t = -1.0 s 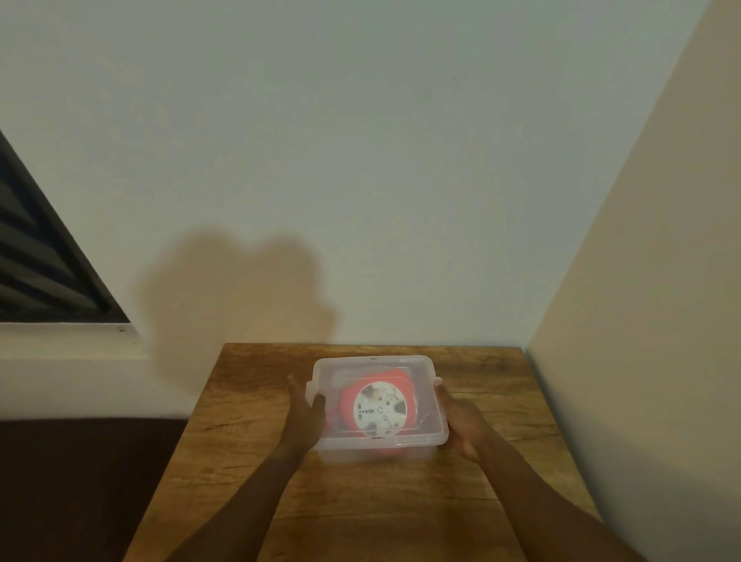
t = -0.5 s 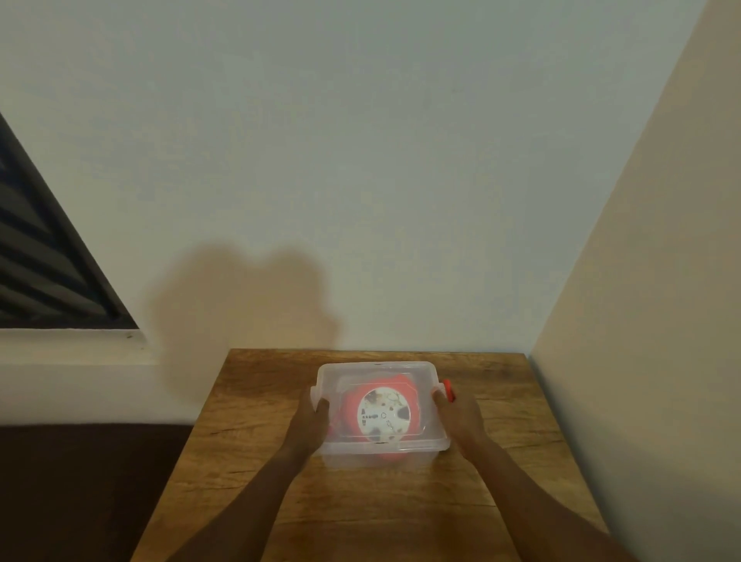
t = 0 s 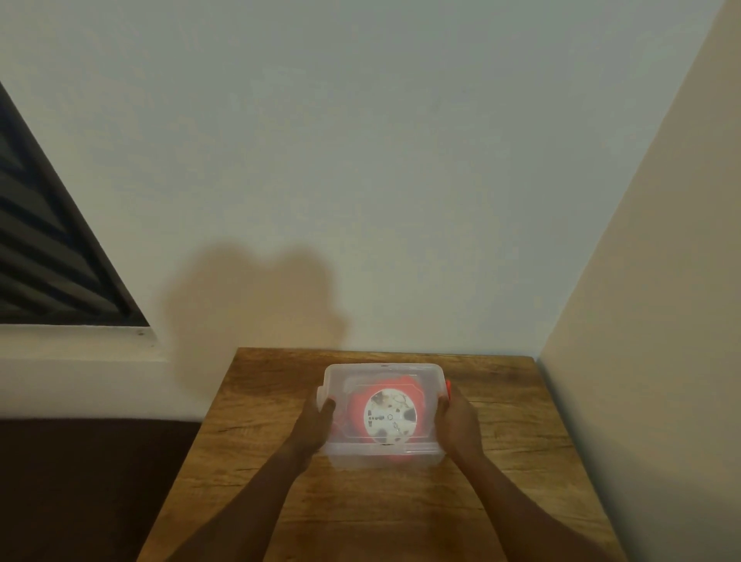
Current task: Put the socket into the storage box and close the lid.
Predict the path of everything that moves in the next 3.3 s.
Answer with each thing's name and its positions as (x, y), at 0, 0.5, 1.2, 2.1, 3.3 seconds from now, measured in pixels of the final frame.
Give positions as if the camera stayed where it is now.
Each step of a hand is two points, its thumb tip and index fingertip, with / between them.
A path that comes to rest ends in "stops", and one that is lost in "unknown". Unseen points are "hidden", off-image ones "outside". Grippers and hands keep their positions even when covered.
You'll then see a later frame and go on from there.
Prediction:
clear lidded storage box with red latches and socket reel: (386, 415) (386, 415) (385, 415) (465, 385) (508, 363)
left hand: (336, 394)/(335, 390) (333, 402)/(322, 396) (326, 397)/(328, 399) (415, 378)/(421, 357) (464, 358)/(454, 330)
right hand: (441, 391)/(437, 386) (441, 393)/(440, 387) (439, 394)/(439, 387) (522, 386)/(522, 378) (565, 365)/(567, 369)

